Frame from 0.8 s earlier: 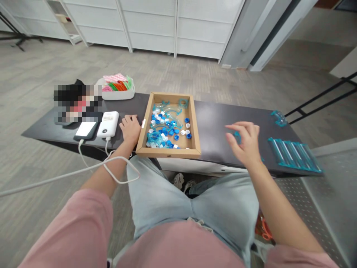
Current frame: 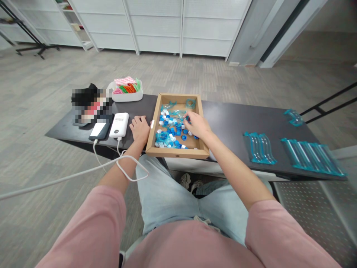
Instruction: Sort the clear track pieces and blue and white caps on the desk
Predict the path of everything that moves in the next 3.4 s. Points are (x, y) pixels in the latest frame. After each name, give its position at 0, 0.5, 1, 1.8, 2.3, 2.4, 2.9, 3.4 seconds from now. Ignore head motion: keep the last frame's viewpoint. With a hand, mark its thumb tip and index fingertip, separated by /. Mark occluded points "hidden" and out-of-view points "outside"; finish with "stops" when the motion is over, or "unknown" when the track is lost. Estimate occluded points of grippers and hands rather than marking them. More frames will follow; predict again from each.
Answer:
clear curved track piece: (178, 114) (183, 111) (187, 110) (190, 108) (187, 112) (189, 112) (198, 113) (225, 115)
right hand: (184, 120)/(183, 119) (189, 116)/(188, 112) (191, 111)/(191, 107) (196, 105)/(195, 103) (191, 112)/(189, 107) (192, 112)/(191, 106) (202, 111)/(200, 106) (231, 118)/(235, 110)

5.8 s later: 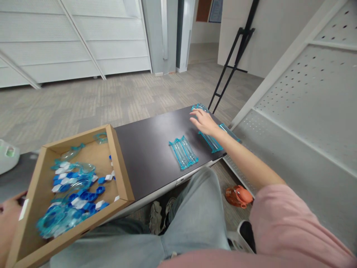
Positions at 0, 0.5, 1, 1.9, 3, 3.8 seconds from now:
bunch of clear wavy track pieces: (184, 153) (188, 148) (191, 148) (194, 149) stops
clear square track piece: (55, 218) (55, 218) (55, 218) (54, 212) (172, 146) (172, 147)
clear curved track piece: hidden hidden hidden hidden (84, 170) (93, 169)
right hand: (190, 121)/(188, 116) (186, 163)/(179, 151) (189, 160)/(184, 148) (62, 214)/(56, 201) (175, 148)/(173, 141) (85, 171)/(91, 166)

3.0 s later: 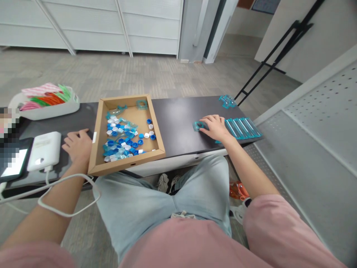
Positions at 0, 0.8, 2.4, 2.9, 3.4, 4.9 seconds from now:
clear curved track piece: (124, 128) (131, 129) (213, 103) (219, 102) stops
clear curved track piece: hidden hidden (122, 138) (122, 138) (122, 138) (197, 94)
right hand: (201, 128)/(200, 122) (130, 127)/(132, 124) (216, 111)/(213, 110) (221, 108)/(217, 108) (207, 106)/(202, 104) (197, 97)/(196, 98)

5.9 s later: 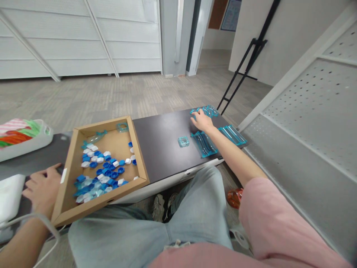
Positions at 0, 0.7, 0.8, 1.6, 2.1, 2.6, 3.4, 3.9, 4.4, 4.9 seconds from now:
clear curved track piece: (89, 189) (97, 185) (96, 185) (171, 113) (188, 116) stops
clear curved track piece: (94, 138) (94, 138) (94, 138) (94, 138) (94, 138) (94, 138) (96, 140) (125, 126) (179, 122) (182, 117)
right hand: (192, 118)/(192, 114) (114, 185)/(106, 190) (109, 187)/(105, 189) (169, 121)/(173, 120) (188, 121)/(189, 121) (186, 119)/(187, 118) (102, 141)/(99, 140) (125, 124)/(137, 127) (181, 124)/(183, 123) (182, 118)/(184, 120)

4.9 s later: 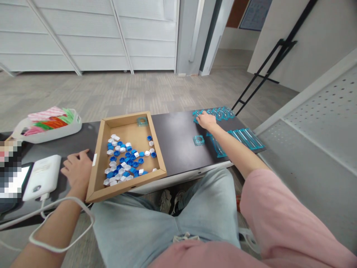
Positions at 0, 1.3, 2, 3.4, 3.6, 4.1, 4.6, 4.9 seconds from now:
clear square track piece: (142, 121) (135, 130) (223, 132) (202, 152) (202, 153) (204, 152) stops
left hand: (84, 158)/(88, 153) (90, 155)/(88, 152) (83, 156)/(85, 154) (99, 155)/(88, 141) (100, 157)/(88, 141) (85, 153)/(87, 147) (85, 155)/(90, 153) (91, 154)/(90, 152)
right hand: (197, 117)/(198, 119) (135, 133)/(136, 134) (217, 131)/(216, 133) (204, 158)/(197, 152) (201, 159)/(197, 148) (188, 150)/(191, 138) (170, 161)/(163, 151) (159, 155)/(154, 143)

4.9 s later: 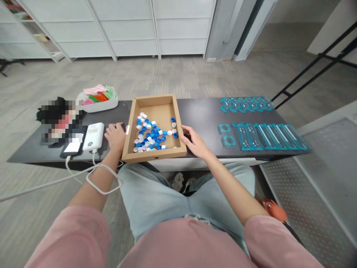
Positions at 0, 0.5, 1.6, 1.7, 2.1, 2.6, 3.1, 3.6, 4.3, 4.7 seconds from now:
blue cap: hidden hidden hidden (149, 128) (184, 107) (187, 111) stops
white cap: hidden hidden hidden hidden hidden hidden (169, 125) (168, 127) (176, 113) (187, 127)
left hand: (125, 126)/(124, 125) (133, 119)/(135, 116) (153, 129)/(153, 130) (152, 127)/(152, 127) (182, 110)/(185, 106) (184, 107)/(186, 100) (118, 107)/(118, 106) (123, 120)/(125, 116) (125, 120)/(125, 116) (122, 119)/(122, 115)
right hand: (181, 136)/(177, 124) (177, 142)/(173, 128) (181, 135)/(177, 130) (181, 134)/(177, 131) (181, 135)/(176, 132) (179, 136)/(176, 133) (181, 135)/(177, 133) (167, 129)/(165, 128) (174, 118)/(177, 114) (185, 132)/(184, 124)

